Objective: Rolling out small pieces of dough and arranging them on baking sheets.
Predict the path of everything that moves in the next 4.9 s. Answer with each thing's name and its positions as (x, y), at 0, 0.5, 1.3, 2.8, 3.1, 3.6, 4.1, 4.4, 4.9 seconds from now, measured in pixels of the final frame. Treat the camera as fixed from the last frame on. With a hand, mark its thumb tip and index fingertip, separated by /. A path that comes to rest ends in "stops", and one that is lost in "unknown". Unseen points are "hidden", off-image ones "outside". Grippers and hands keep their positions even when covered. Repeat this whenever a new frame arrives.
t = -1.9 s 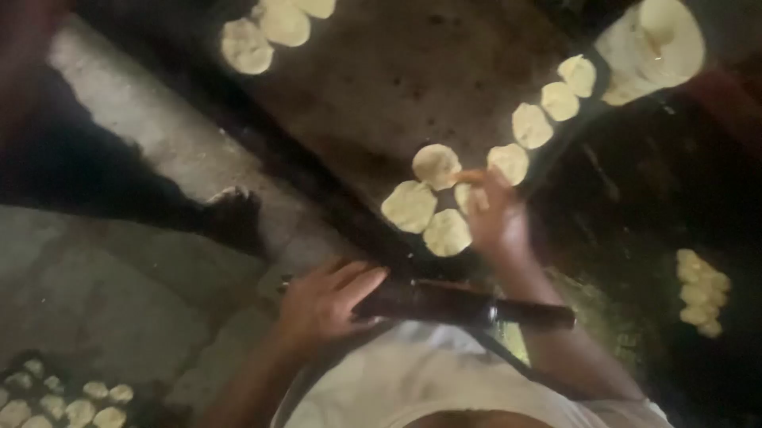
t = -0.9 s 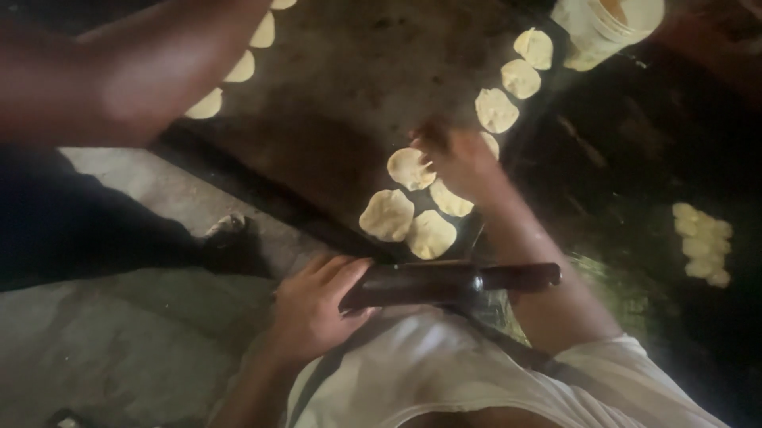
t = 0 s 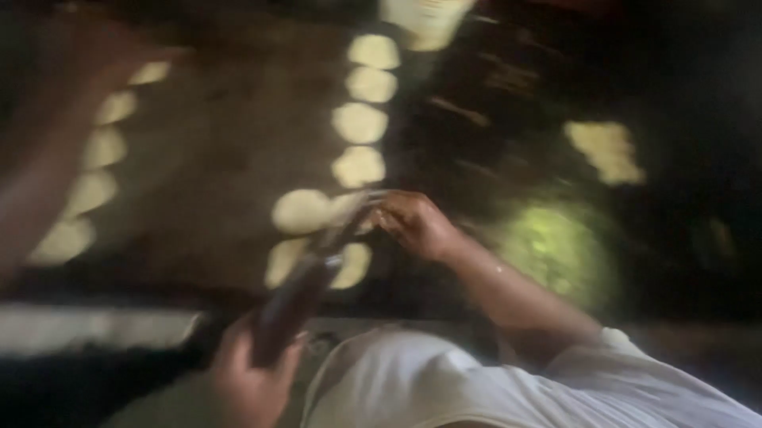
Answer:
dark wooden rolling pin: (295, 297) (373, 288) (442, 258) (445, 315) (400, 316) (332, 342) (332, 326) (346, 332) (422, 283)
small pale dough piece: (609, 162) (609, 162) (509, 257) (487, 264) (474, 270) (298, 172) (287, 173) stops
small pale dough piece: (621, 168) (621, 168) (621, 168) (621, 168) (621, 168) (621, 168) (621, 168) (625, 171) (533, 259)
left hand: (302, 337)/(263, 315) (371, 320)/(346, 281) (422, 293)/(402, 253) (401, 330)/(420, 286) (363, 346)/(353, 300) (309, 373)/(282, 332) (308, 359)/(276, 325) (319, 371)/(306, 324) (407, 310)/(388, 272)
right hand: (381, 217)/(379, 216) (558, 311)/(539, 323) (501, 270)/(509, 248) (484, 256)/(489, 242) (485, 256)/(480, 240) (332, 174)/(311, 150) (406, 186)/(398, 163) (600, 170)/(609, 167) (517, 270)/(523, 245)

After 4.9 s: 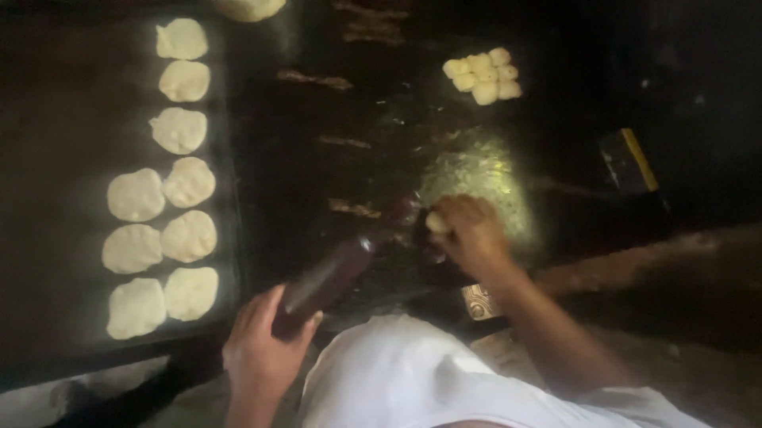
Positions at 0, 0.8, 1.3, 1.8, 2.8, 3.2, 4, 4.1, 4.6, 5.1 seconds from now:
dark wooden rolling pin: (324, 283) (392, 192) (362, 273) (237, 376) (179, 412) (187, 406) (172, 406) (170, 398) (209, 347) (210, 332)
small pale dough piece: (437, 222) (401, 222) (406, 227) (338, 258) (79, 206) (85, 203) (66, 220) (79, 208) (84, 187) (39, 202)
left hand: (314, 316)/(281, 284) (353, 192)/(337, 176) (350, 293)/(361, 252) (232, 410)/(177, 383) outside outside outside outside (216, 383)/(168, 370) (226, 369)/(187, 345)
right hand: (434, 235)/(436, 207) (456, 160)/(457, 159) (415, 216)/(413, 196) (370, 220)/(365, 208) (179, 164)/(172, 172) (151, 158)/(153, 149) (153, 166)/(140, 137) (170, 161)/(149, 122) (166, 164)/(141, 145) (487, 121)/(487, 112)

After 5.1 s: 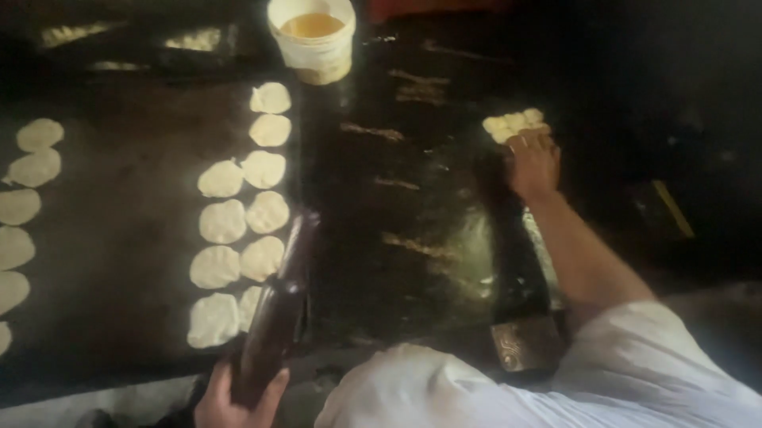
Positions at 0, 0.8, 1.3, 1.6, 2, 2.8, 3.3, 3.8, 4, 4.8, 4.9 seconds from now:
dark wooden rolling pin: (269, 339) (361, 261) (419, 229) (435, 264) (379, 334) (244, 398) (261, 376) (303, 354) (307, 333) (386, 273) (407, 265)
small pale dough piece: (519, 143) (443, 258) (439, 258) (439, 258) (433, 266) (190, 166) (194, 160) stops
small pale dough piece: (509, 148) (509, 148) (509, 148) (509, 148) (509, 148) (509, 148) (509, 148) (558, 146) (528, 146) (431, 273) (432, 248)
left hand: (281, 374)/(248, 350) (358, 286)/(333, 259) (389, 229)/(373, 211) (401, 293)/(398, 255) (349, 363)/(351, 314) outside/(195, 406) (252, 421)/(213, 388) (283, 386)/(254, 358) (301, 371)/(270, 338) (373, 288)/(359, 252) (389, 287)/(374, 250)
right hand: (515, 162)/(515, 154) (424, 303)/(426, 254) (479, 201)/(477, 195) (500, 248)/(502, 237) (453, 254)/(453, 257) (255, 157)/(216, 134) (230, 132)/(227, 119) (536, 152)/(545, 145) (516, 158)/(535, 139) (446, 273)/(443, 257) (473, 231)/(476, 225)

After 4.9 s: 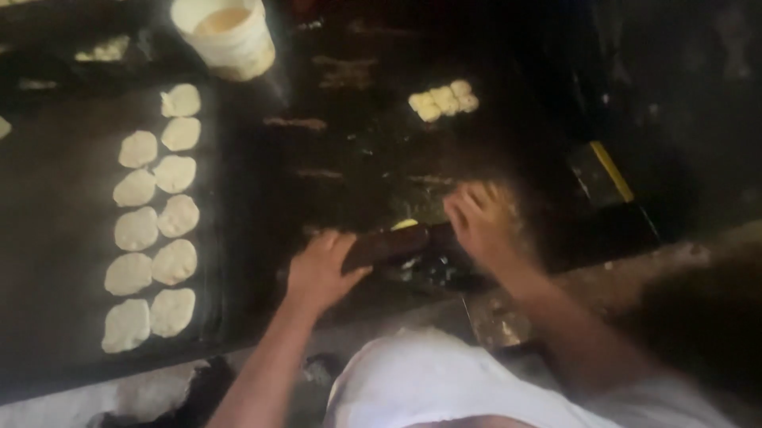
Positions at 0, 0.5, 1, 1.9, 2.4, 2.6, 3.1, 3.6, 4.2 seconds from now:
dark wooden rolling pin: (381, 246) (403, 257) (328, 336) (234, 382) (262, 357) (268, 336) (318, 256) (367, 226) (360, 324)
small pale dough piece: (405, 225) (405, 225) (426, 252) (136, 122) stops
small pale dough piece: (429, 113) (429, 113) (429, 113) (466, 113) (483, 114) (466, 131) (399, 249) (388, 242) (399, 259)
left hand: (365, 270)/(347, 233) (371, 289)/(366, 250) (302, 377)/(284, 328) outside/(200, 404) (235, 402)/(209, 359) (249, 379)/(213, 338) (308, 288)/(274, 262) (339, 227)/(325, 216) (324, 347)/(331, 301)
right hand: (447, 206)/(451, 200) (466, 234)/(463, 229) (428, 240)/(423, 224) (229, 20)/(221, 20) (492, 111)/(482, 109) (479, 136)/(473, 125) (392, 299)/(388, 252) (430, 176)/(433, 173) (411, 242)/(404, 229)

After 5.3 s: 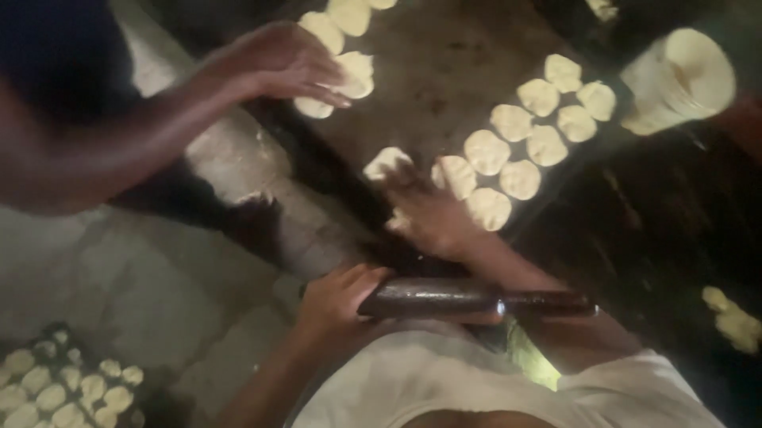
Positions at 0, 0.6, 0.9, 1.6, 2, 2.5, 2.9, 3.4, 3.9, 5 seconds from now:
dark wooden rolling pin: (429, 300) (433, 302) (468, 312) (553, 287) (583, 290) (538, 349) (486, 322) (412, 299) (423, 289) (531, 298)
small pale dough piece: (714, 297) (714, 297) (721, 310) (585, 336) (581, 325) (580, 340) (607, 352) (416, 131) stops
small pale dough piece: hidden hidden hidden outside outside outside outside outside outside (564, 358)
left hand: (401, 319)/(391, 275) (399, 314)/(409, 270) (437, 317)/(448, 276) (524, 292)/(539, 255) (589, 274)/(590, 246) (496, 322)/(543, 309) (436, 322)/(454, 273) (366, 314)/(365, 266) (375, 295)/(398, 252) (502, 305)/(511, 266)
right hand: (398, 213)/(387, 183) (607, 224)/(612, 208) (711, 321)/(726, 306) (574, 358)/(577, 332) (646, 334)/(646, 323) (587, 343)/(594, 326) (611, 369)/(568, 350) (429, 185)/(415, 177) (681, 328)/(681, 320) (523, 374)/(570, 347)

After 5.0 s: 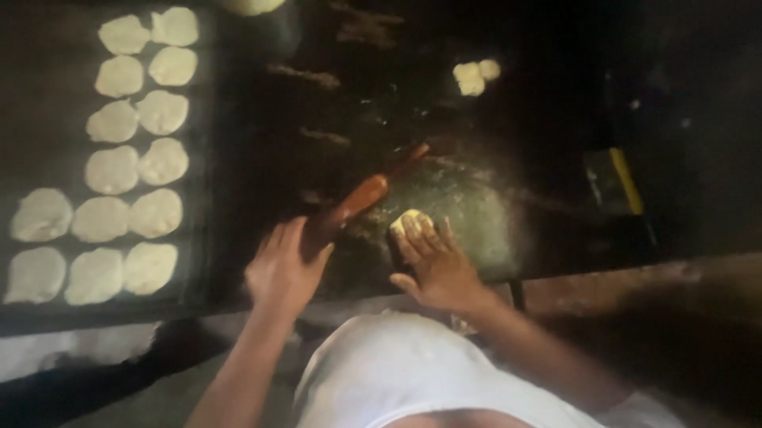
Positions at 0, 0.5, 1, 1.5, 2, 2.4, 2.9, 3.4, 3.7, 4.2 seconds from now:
dark wooden rolling pin: (343, 215) (396, 191) (383, 262) (270, 321) (184, 362) (216, 349) (281, 306) (319, 209) (365, 233) (377, 238)
small pale dough piece: (411, 226) (413, 221) (422, 225) (391, 213) (40, 204) (52, 178) stops
small pale dough piece: (472, 86) (472, 86) (472, 86) (472, 86) (472, 86) (483, 93) (491, 99) (399, 224) (393, 215) (393, 215)
left hand: (329, 244)/(301, 213) (364, 197)/(349, 177) (348, 283)/(360, 240) (247, 361)/(204, 320) (181, 406)/(121, 382) (195, 397)/(156, 367) (255, 339)/(230, 301) (300, 251)/(274, 217) (332, 248)/(319, 209) (344, 267)/(342, 225)
right hand: (398, 268)/(402, 216) (465, 160)/(468, 159) (445, 213)/(443, 201) (411, 204)/(408, 196) (116, 192)/(84, 184) (366, 111)/(358, 113) (506, 115)/(499, 98) (393, 265)/(389, 222) (426, 224)/(429, 214) (451, 215)/(450, 212)

